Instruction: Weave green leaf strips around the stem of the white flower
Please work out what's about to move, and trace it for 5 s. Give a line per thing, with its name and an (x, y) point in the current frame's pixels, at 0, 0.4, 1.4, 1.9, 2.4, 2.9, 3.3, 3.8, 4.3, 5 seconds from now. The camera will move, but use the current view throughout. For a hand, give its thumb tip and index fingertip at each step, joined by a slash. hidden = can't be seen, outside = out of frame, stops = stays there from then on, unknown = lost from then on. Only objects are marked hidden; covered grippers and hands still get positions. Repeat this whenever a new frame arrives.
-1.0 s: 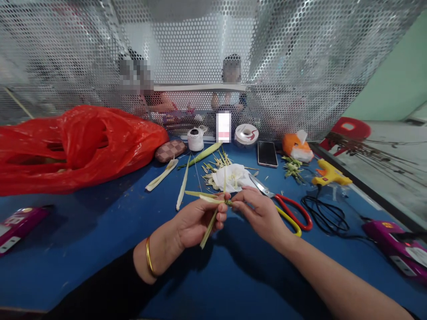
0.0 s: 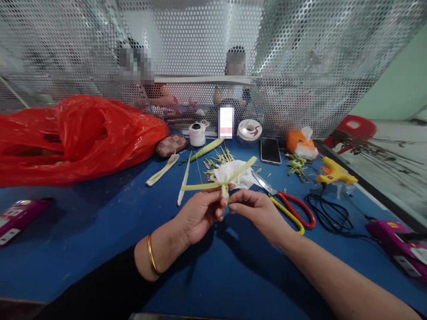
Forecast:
woven pale green leaf-strip flower: (224, 188) (224, 189) (225, 191) (227, 192) (226, 192) (227, 191) (227, 192) (227, 194) (232, 197) (236, 200)
left hand: (228, 191)/(232, 189) (232, 190)/(233, 193) (236, 198)/(233, 196) (239, 199)/(233, 198) (234, 198)/(230, 203) (233, 198)/(229, 203) (233, 197)/(231, 200) (231, 199)/(226, 206) (236, 205)/(228, 211) (238, 212)/(237, 220)
right hand: (229, 205)/(230, 205) (232, 202)/(234, 207) (231, 203)/(236, 205) (234, 200)/(239, 205) (235, 203)/(234, 208) (234, 200)/(235, 210) (232, 200)/(236, 213) (233, 205)/(242, 222) (230, 203)/(228, 195) (233, 200)/(233, 198)

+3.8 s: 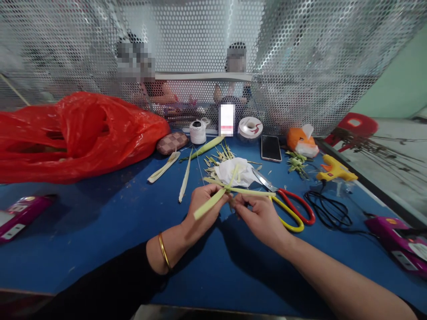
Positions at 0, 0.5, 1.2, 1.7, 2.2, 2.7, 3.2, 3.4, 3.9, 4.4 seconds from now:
woven pale green leaf-strip flower: (228, 190) (232, 194) (236, 196) (237, 194) (237, 196) stops
left hand: (232, 196)/(226, 202) (237, 201)/(229, 207) (238, 208)/(237, 216) (235, 203)/(236, 208) (236, 205)/(240, 210) (240, 205)/(240, 210) (237, 207)/(241, 210) (240, 208)/(243, 209) (241, 207)/(247, 211) (241, 215)/(236, 212)
right hand: (233, 202)/(242, 218) (231, 199)/(229, 192) (234, 197)/(234, 195) (239, 189)/(238, 198) (235, 196)/(238, 197) (236, 195)/(240, 195) stops

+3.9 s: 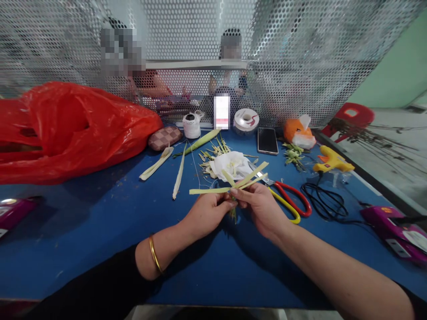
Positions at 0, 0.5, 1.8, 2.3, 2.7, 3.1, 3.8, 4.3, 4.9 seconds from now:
woven pale green leaf-strip flower: (233, 193) (234, 192) (231, 185) (225, 190) (223, 185) (229, 193) (228, 191) (218, 184) (223, 191)
left hand: (236, 202)/(243, 206) (236, 211)/(231, 208) (228, 185)/(226, 176) (232, 192)/(226, 188) (226, 182)/(220, 184) (231, 188)/(227, 189) (233, 189)/(233, 185) (226, 183)/(223, 177) (227, 182)/(231, 186)
right hand: (230, 190)/(235, 193) (231, 189)/(236, 193) (239, 187)/(235, 185) (235, 193)/(228, 190) (243, 178)/(242, 173) (232, 190)/(233, 188) (229, 187)/(225, 192) (224, 195)/(232, 208) (238, 181)/(236, 186)

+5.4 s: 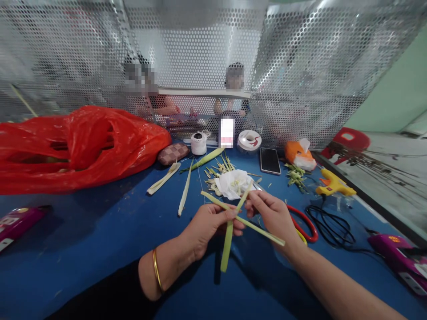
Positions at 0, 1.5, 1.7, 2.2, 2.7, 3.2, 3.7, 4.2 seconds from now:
woven pale green leaf-strip flower: (234, 216) (225, 207) (223, 200) (225, 199) (227, 202) (218, 193) (232, 204) (244, 207)
left hand: (239, 211)/(241, 213) (233, 204)/(229, 200) (227, 195)/(227, 195) (221, 189)/(227, 192) (233, 204)/(227, 197) (222, 194)/(219, 188) (237, 209)/(234, 198) (239, 226)/(242, 199)
right hand: (247, 194)/(242, 202) (232, 221)/(243, 237) (237, 212)/(240, 222) (240, 215)/(229, 213) (232, 228)/(227, 235) (231, 248)/(219, 245) (245, 202)/(243, 195) (251, 198)/(248, 203)

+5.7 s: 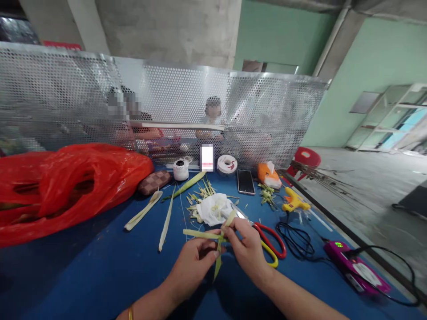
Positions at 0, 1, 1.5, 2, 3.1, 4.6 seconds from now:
woven pale green leaf-strip flower: (221, 237) (209, 220) (199, 210) (197, 206) (213, 200) (195, 203)
left hand: (223, 252)/(228, 246) (218, 216)/(217, 222) (205, 206)/(207, 211) (201, 201)/(205, 204) (212, 211)/(223, 197) (202, 201)/(201, 197)
right hand: (226, 226)/(225, 237) (210, 200)/(217, 211) (203, 224)/(193, 225) (203, 220)/(194, 221) (231, 190)/(226, 188) (199, 229)/(191, 226)

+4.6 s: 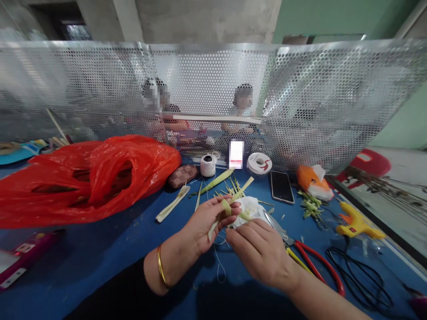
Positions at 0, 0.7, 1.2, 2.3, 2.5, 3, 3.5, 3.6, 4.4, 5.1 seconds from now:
woven pale green leaf-strip flower: (229, 208) (237, 212) (239, 212) (234, 213) (237, 215) (237, 211) (232, 207) (230, 206) (238, 217) (240, 219)
left hand: (236, 206)/(235, 201) (239, 209)/(240, 207) (240, 210)/(242, 205) (242, 214)/(241, 211) (245, 216)/(245, 212) (237, 209)/(242, 207) (232, 202)/(238, 202) (229, 201)/(234, 200) (244, 213)/(245, 218) (249, 218)/(248, 223)
right hand: (234, 240)/(224, 234) (250, 209)/(252, 218) (244, 205)/(246, 213) (231, 235)/(221, 229) (235, 231)/(233, 237) (248, 208)/(252, 217) (240, 215)/(242, 214) (242, 219)/(240, 219) (245, 212)/(243, 219) (248, 216)/(251, 216)

